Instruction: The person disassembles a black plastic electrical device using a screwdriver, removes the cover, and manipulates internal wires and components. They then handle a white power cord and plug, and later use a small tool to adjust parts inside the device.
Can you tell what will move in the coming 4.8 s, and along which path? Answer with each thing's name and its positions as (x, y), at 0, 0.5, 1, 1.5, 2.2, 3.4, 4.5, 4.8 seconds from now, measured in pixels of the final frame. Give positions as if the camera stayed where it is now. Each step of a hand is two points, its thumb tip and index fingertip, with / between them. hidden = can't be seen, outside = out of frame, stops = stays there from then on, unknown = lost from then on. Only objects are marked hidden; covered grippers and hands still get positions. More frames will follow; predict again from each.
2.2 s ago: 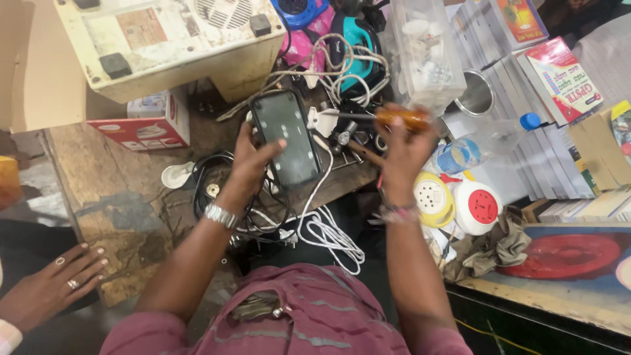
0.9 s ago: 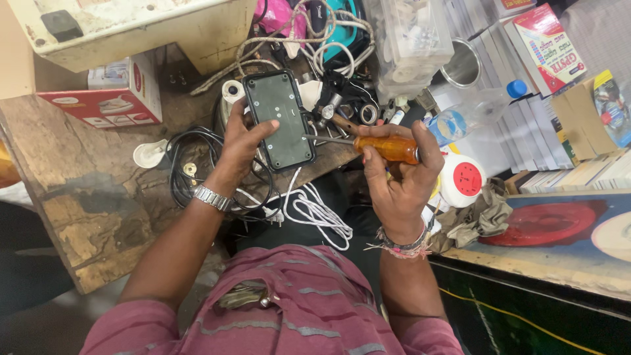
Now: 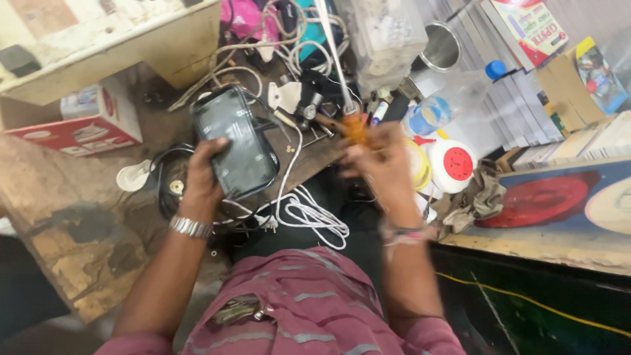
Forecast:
black plastic device with grey base plate: (235, 143) (217, 173) (216, 167) (195, 163) (190, 189) (240, 120) (252, 118) (254, 122)
orange-handled screwdriver: (352, 116) (269, 148) (267, 146) (256, 142) (261, 166) (315, 143) (327, 141) (299, 134)
left hand: (224, 139)/(238, 123) (194, 162)/(217, 148) (192, 158)/(219, 145) (169, 152)/(199, 133) (173, 174)/(204, 156) (223, 104)/(233, 99) (237, 109)/(235, 99) (241, 113)/(234, 100)
right hand: (351, 149)/(368, 132) (254, 168)/(249, 154) (297, 121)/(288, 123) (303, 145)/(301, 136) (288, 165)/(290, 160) (320, 158)/(322, 157) (320, 148)/(343, 112) (318, 143)/(320, 128)

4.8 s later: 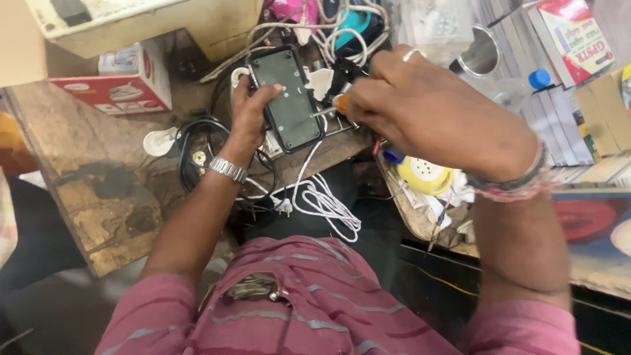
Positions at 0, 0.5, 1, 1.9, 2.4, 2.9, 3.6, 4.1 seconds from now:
orange-handled screwdriver: (341, 105) (340, 106) (355, 98) (349, 86) (351, 83) (367, 51) (342, 31) (327, 23)
right hand: (359, 116)/(363, 102) (360, 137)/(353, 104) (360, 97)/(371, 51) (365, 103)/(348, 65) (342, 77)/(363, 38) (372, 54)/outside (339, 34)/outside outside

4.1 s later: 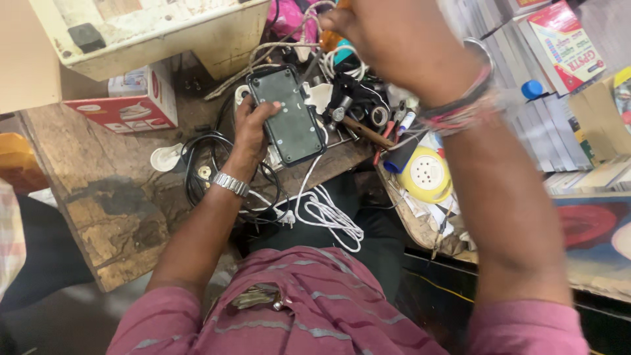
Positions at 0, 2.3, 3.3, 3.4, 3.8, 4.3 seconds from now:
orange-handled screwdriver: (327, 43) (336, 42) (334, 32) (334, 37) (308, 49) (305, 49)
right hand: (335, 19)/(348, 17) (339, 6)/outside (332, 27)/outside (336, 39)/outside (308, 46)/outside (307, 48)/outside

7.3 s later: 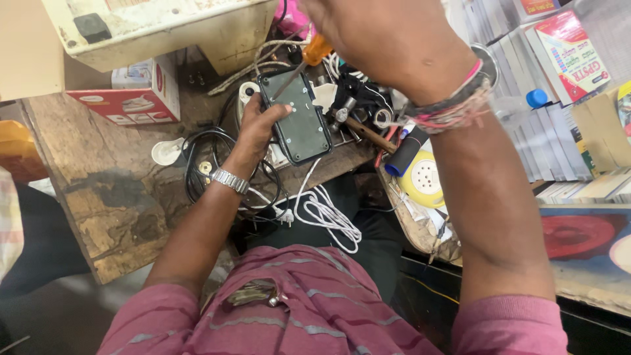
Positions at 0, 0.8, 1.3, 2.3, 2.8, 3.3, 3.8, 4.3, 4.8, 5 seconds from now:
orange-handled screwdriver: (313, 55) (310, 53) (312, 50) (365, 111) (352, 124) (343, 124) (319, 130) (318, 125) (320, 123) (318, 119)
right hand: (313, 17)/(320, 6) (310, 47)/(307, 21) (319, 41)/(306, 12) (374, 111)/(397, 85) (360, 127)/(380, 97) (356, 125)/(374, 97) (322, 131)/(330, 114) (328, 121)/(330, 105) (307, 128)/(309, 98) (344, 130)/(310, 104)

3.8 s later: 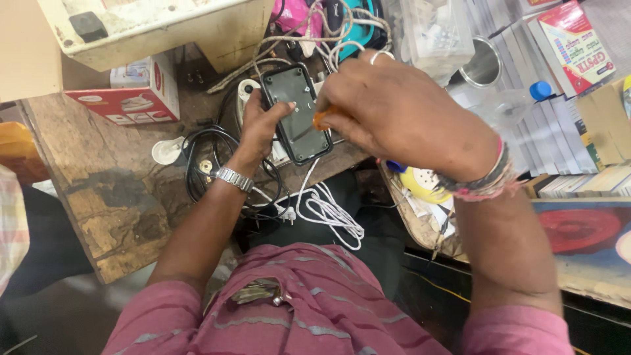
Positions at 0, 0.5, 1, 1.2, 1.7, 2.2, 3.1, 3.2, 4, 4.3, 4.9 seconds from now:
orange-handled screwdriver: (321, 121) (321, 116) (323, 113) (321, 110) (332, 99) (322, 98) (340, 96) (339, 98) (359, 75) (364, 78) (364, 78)
right hand: (325, 123)/(333, 106) (331, 114)/(333, 97) (309, 120)/(310, 88) (347, 122)/(312, 95) (316, 77)/(335, 45) (336, 97)/(323, 73) (342, 97)/(335, 54) (355, 98)/(341, 71) (366, 82)/(371, 69) (347, 102)/(350, 89) (306, 125)/(298, 117)

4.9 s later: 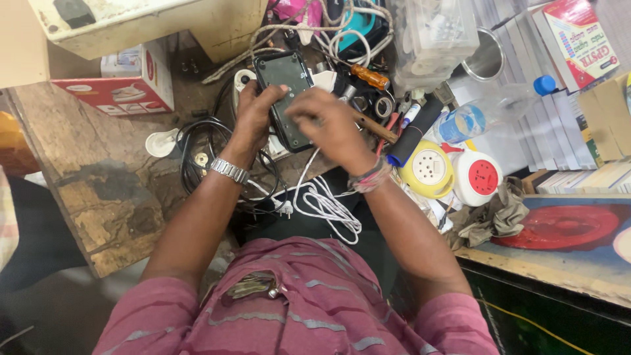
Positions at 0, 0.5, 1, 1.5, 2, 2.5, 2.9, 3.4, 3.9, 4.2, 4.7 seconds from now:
right hand: (302, 120)/(294, 111) (308, 140)/(311, 132) (318, 114)/(322, 108) (315, 119)/(316, 111) (315, 119)/(316, 110) (318, 124)/(318, 113) (325, 118)/(322, 112) (301, 80)/(312, 72) (301, 82)/(299, 72) (302, 74)/(305, 67) (327, 143)/(328, 129)

